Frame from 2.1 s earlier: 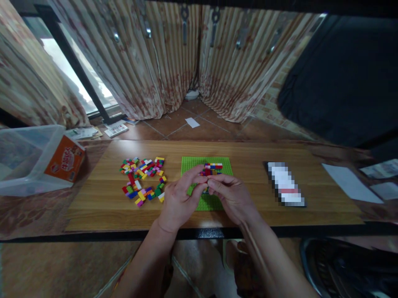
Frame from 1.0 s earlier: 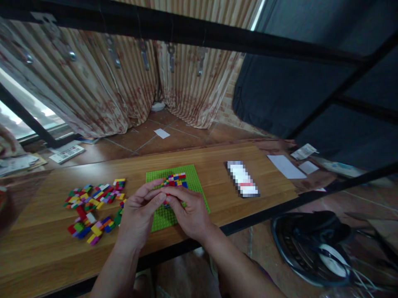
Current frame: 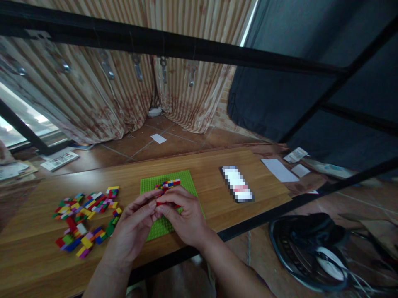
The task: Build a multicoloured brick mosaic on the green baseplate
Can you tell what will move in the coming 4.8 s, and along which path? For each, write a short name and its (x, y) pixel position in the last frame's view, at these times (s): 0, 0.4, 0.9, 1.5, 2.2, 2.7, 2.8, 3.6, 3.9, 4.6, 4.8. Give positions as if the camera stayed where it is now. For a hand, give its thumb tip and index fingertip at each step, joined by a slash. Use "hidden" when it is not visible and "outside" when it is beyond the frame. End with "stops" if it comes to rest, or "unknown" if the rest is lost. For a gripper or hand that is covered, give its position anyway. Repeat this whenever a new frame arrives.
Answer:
small red brick: (160, 204) (158, 205) (159, 206) (160, 204) (178, 189) (173, 192) (173, 191) stops
left hand: (158, 202)/(160, 192) (158, 206)/(157, 194) (159, 205)/(155, 195) (159, 201)/(161, 190) (153, 198)/(149, 194) (161, 203)/(159, 196) stops
right hand: (157, 207)/(153, 207) (154, 208)/(152, 208) (155, 210)/(155, 207) (156, 209)/(153, 206) (180, 190)/(177, 191) (175, 191)/(172, 192) (174, 191)/(171, 192) (172, 188)/(172, 188) stops

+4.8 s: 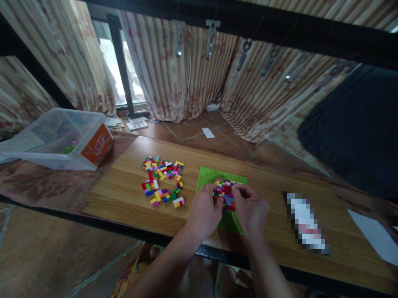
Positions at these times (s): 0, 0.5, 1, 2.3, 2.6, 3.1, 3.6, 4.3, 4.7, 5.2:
dark green brick: (173, 195) (173, 195) (173, 195) (173, 195) (173, 195) (185, 191) (198, 186) (224, 192) (227, 194) (228, 197)
lime green brick: hidden hidden hidden hidden hidden hidden (199, 186) (225, 191) (227, 193) (228, 194)
left hand: (220, 198)/(219, 188) (220, 198)/(219, 189) (221, 199)/(220, 188) (221, 198)/(219, 189) (207, 191)/(207, 184) (177, 194)/(177, 194) (199, 190)/(201, 188) (223, 200)/(227, 193) (228, 200)/(228, 192) (227, 201)/(226, 186)
right hand: (236, 187)/(232, 188) (236, 188)/(231, 189) (234, 188)/(232, 189) (231, 183)/(233, 180) (235, 183)/(236, 179) (246, 187)/(245, 183) (229, 194)/(223, 190) (227, 196)/(224, 194) (232, 196)/(226, 192) (232, 195)/(227, 191)

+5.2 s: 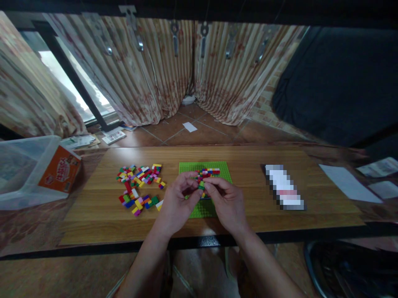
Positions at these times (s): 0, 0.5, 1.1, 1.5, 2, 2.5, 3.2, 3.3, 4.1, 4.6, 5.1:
lime green brick: (202, 184) (201, 185) (199, 187) (200, 183) (200, 185) (222, 177) (216, 175) (215, 175) stops
left hand: (202, 191)/(199, 178) (203, 191)/(197, 178) (202, 193)/(195, 179) (200, 189)/(197, 180) (201, 188)/(202, 189) (196, 187)/(198, 185) (196, 190)/(199, 189) stops
right hand: (206, 184)/(201, 182) (205, 186)/(201, 185) (203, 188)/(199, 187) (206, 185)/(200, 181) (203, 187)/(199, 183) (223, 175)/(221, 174) (217, 176)/(211, 174) (217, 176)/(212, 173) (217, 174)/(217, 175) (216, 172)/(217, 168) (214, 172)/(214, 169)

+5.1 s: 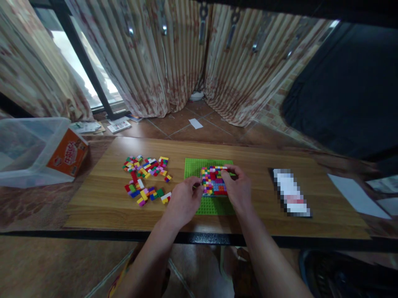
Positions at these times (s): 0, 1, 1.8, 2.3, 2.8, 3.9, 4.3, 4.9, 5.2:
small purple brick: (167, 180) (167, 180) (167, 180) hidden hidden (214, 184) (212, 183) (213, 181) (216, 180)
small yellow brick: (169, 176) (169, 176) (169, 176) hidden hidden hidden hidden (209, 181) (211, 182)
left hand: (201, 187)/(204, 185) (211, 192)/(204, 177) (211, 197)/(208, 179) (169, 181)/(174, 179) (165, 182)/(166, 182) (216, 189)/(217, 178) (216, 188)/(216, 177) (215, 186)/(216, 183) (217, 187)/(216, 185)
right hand: (222, 170)/(222, 167) (227, 166)/(222, 165) (220, 171)/(225, 172) (233, 169)/(235, 168) (233, 170)/(235, 168) (220, 187)/(212, 182) (221, 184)/(215, 182) stops

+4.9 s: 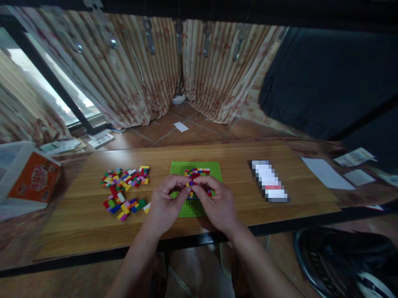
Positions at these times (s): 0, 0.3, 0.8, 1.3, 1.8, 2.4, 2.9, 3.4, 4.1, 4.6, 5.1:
small purple brick: (191, 184) (193, 182) (198, 181) (211, 176) (209, 174) hidden hidden hidden hidden hidden hidden
left hand: (191, 189)/(192, 186) (192, 189)/(192, 187) (192, 189)/(191, 190) (184, 188)/(183, 182) (186, 189)/(187, 185) (186, 189)/(188, 185) (186, 189)/(189, 185) (186, 190)/(188, 185) (186, 192)/(190, 191) stops
right hand: (194, 186)/(191, 186) (194, 186)/(192, 186) (200, 182)/(198, 182) (213, 175)/(212, 176) (209, 176)/(208, 175) (211, 170)/(211, 172) (205, 168)/(203, 172) (205, 169)/(203, 172) (208, 169)/(206, 172) (209, 170)/(207, 170) (210, 169)/(209, 169)

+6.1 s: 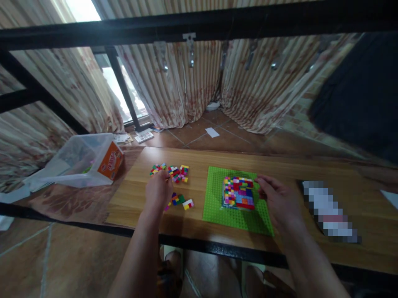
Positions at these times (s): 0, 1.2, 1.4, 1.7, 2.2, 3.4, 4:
small orange brick: hidden (235, 184) (226, 184) (224, 185) (225, 187) (237, 189) (238, 190)
left hand: (169, 179)/(171, 179) (232, 188)/(233, 180) (225, 186)/(228, 180) (224, 187)/(226, 182) (223, 190)/(227, 185) (235, 192)/(241, 189) (236, 193)/(243, 192)
right hand: (256, 179)/(256, 177) (244, 191)/(236, 185) (254, 186)/(249, 181) (248, 187)/(243, 186) (242, 186)/(240, 183) (240, 191)/(239, 184) (239, 194)/(235, 189)

